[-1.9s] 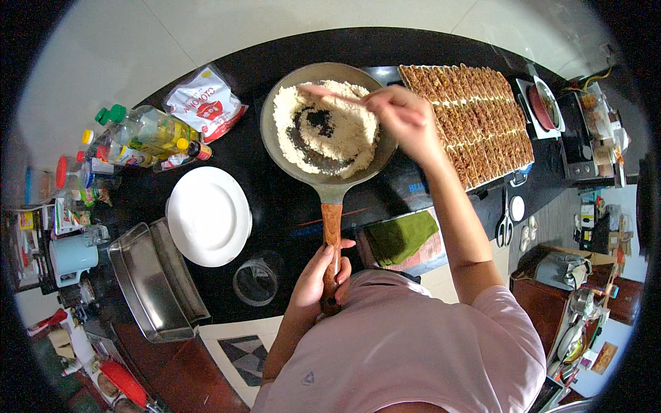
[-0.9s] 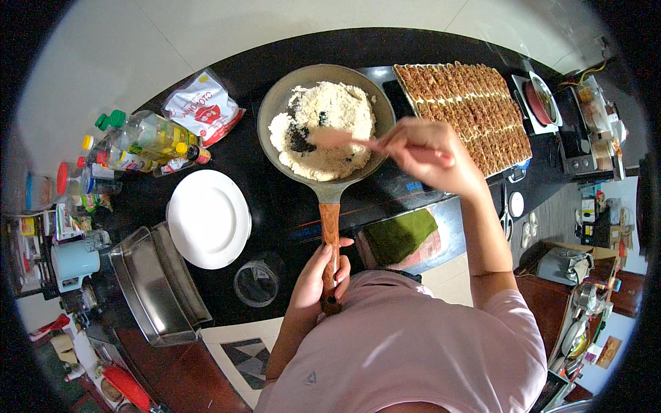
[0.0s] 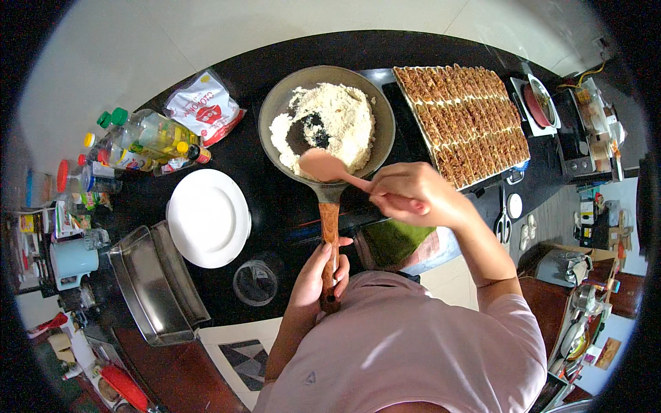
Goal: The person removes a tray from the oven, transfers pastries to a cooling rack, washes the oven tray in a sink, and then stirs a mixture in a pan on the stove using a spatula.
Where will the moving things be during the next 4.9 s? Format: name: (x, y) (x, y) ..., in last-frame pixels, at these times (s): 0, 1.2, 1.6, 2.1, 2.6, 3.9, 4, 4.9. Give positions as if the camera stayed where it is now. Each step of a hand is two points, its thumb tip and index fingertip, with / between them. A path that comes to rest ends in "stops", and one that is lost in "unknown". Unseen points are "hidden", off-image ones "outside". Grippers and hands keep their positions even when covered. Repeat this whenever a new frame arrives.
pink silicone spatula: (366, 185) (379, 132) (386, 57) (395, 59) (410, 81) (361, 171) (404, 106) (372, 109)
right hand: (383, 198)/(384, 192) (401, 124)/(403, 129) (387, 20)/(393, 38) (417, 25)/(412, 38) (413, 40)/(417, 56) (385, 163)/(386, 167) (424, 78)/(417, 98) (393, 99)/(388, 104)

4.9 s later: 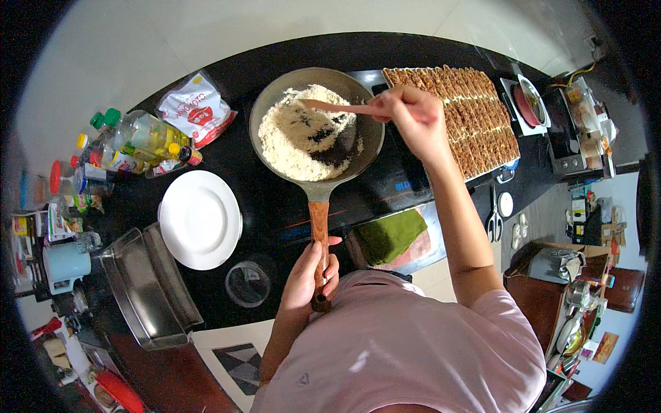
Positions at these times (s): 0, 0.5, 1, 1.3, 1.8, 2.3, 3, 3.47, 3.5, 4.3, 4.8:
pink silicone spatula: (362, 109) (380, 140) (388, 109) (334, 160) (340, 141) (397, 145) (363, 130) (378, 140) (375, 148) (386, 110) (397, 83)
right hand: (383, 99)/(377, 104) (407, 113)/(397, 132) (422, 86)/(410, 99) (355, 178)/(354, 171) (356, 156)/(353, 149) (417, 139)/(412, 138) (381, 137)/(380, 134) (397, 148)/(396, 145) (394, 158)/(393, 155) (404, 58)/(402, 80) (404, 39)/(411, 61)

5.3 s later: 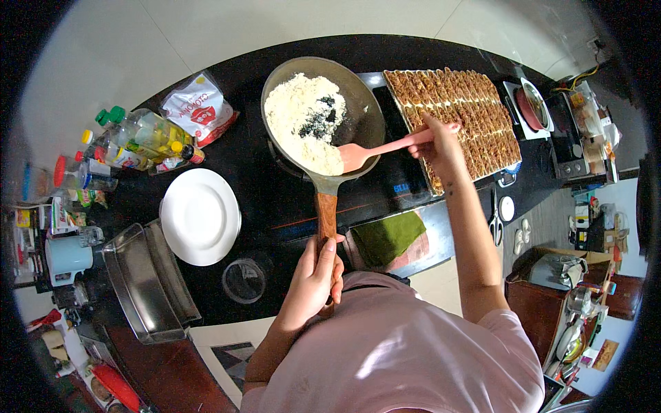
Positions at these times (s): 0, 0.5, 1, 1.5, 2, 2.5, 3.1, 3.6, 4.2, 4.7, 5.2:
pink silicone spatula: (397, 145) (376, 111) (347, 152) (336, 140) (330, 175) (317, 153) (319, 158) (322, 121) (331, 151) (358, 151) (398, 79)
left hand: (331, 240)/(343, 241) (320, 238)/(334, 241) (301, 235)/(322, 238) stops
right hand: (425, 112)/(415, 131) (410, 93)/(391, 104) (370, 165)/(365, 159) (358, 147)/(353, 144) (357, 190)/(353, 184) (338, 166)/(340, 162) (345, 167)/(342, 162) (336, 128)/(337, 127) (353, 163)/(348, 158) (381, 157)/(374, 151) (424, 54)/(415, 64)

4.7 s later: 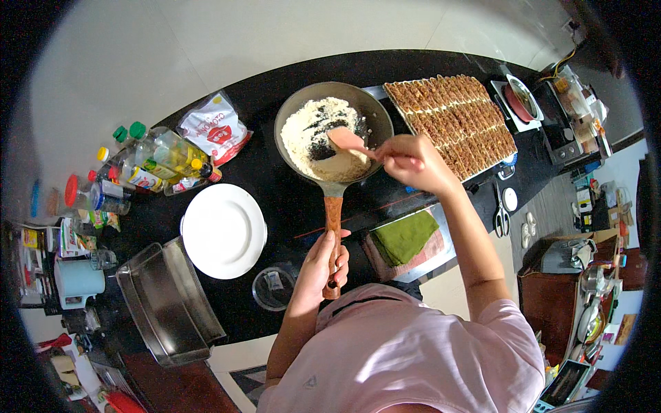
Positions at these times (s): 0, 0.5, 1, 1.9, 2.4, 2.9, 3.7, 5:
pink silicone spatula: (373, 155) (398, 89) (311, 91) (349, 133) (365, 130) (379, 128) (400, 98) (359, 163)
right hand: (394, 157)/(386, 154) (418, 65)/(411, 74) (309, 62)/(310, 70) (358, 111)/(352, 102) (377, 108)/(371, 102) (389, 108)/(383, 100) (396, 53)/(403, 71) (386, 169)/(387, 164)

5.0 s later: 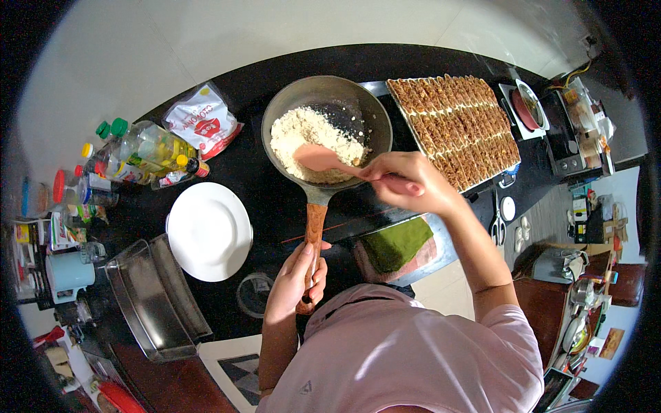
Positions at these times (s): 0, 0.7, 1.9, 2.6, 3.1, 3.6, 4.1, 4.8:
pink silicone spatula: (354, 171) (397, 121) (397, 82) (386, 154) (378, 116) (370, 152) (366, 167) (336, 62)
left hand: (308, 245)/(329, 247) (306, 246)/(327, 248) (306, 246)/(326, 249) (333, 249)/(344, 251) (318, 248)/(333, 250) (304, 247)/(324, 249) unknown
right hand: (383, 180)/(385, 174) (430, 92)/(422, 107) (402, 32)/(406, 54) (415, 125)/(403, 142) (411, 108)/(401, 115) (392, 153)/(391, 152) (395, 162)/(391, 161) (348, 27)/(345, 40)

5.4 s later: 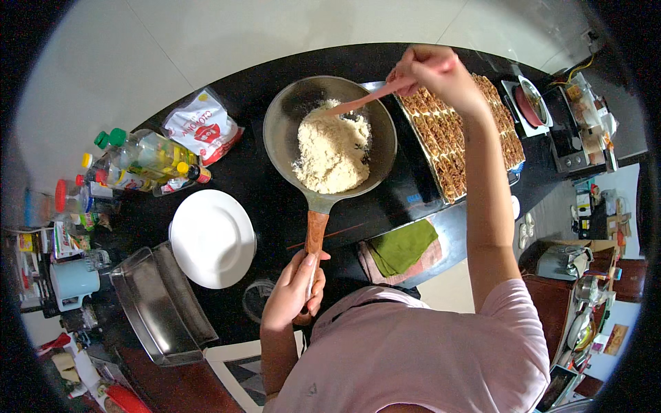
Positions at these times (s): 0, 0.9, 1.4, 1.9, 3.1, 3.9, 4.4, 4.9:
pink silicone spatula: (384, 91) (385, 104) (389, 70) (405, 153) (362, 146) (398, 126) (353, 169) (344, 175)
left hand: (311, 254)/(328, 259) (308, 254)/(328, 259) (312, 254)/(330, 258) (331, 260)/(345, 264) (309, 256)/(329, 258) stops
right hand: (397, 66)/(394, 74) (397, 67)/(397, 81) (385, 32)/(400, 51) (426, 116)/(423, 134) (403, 114)/(386, 134) (443, 105)/(428, 117) (382, 178)/(377, 174) (370, 176)/(363, 174)

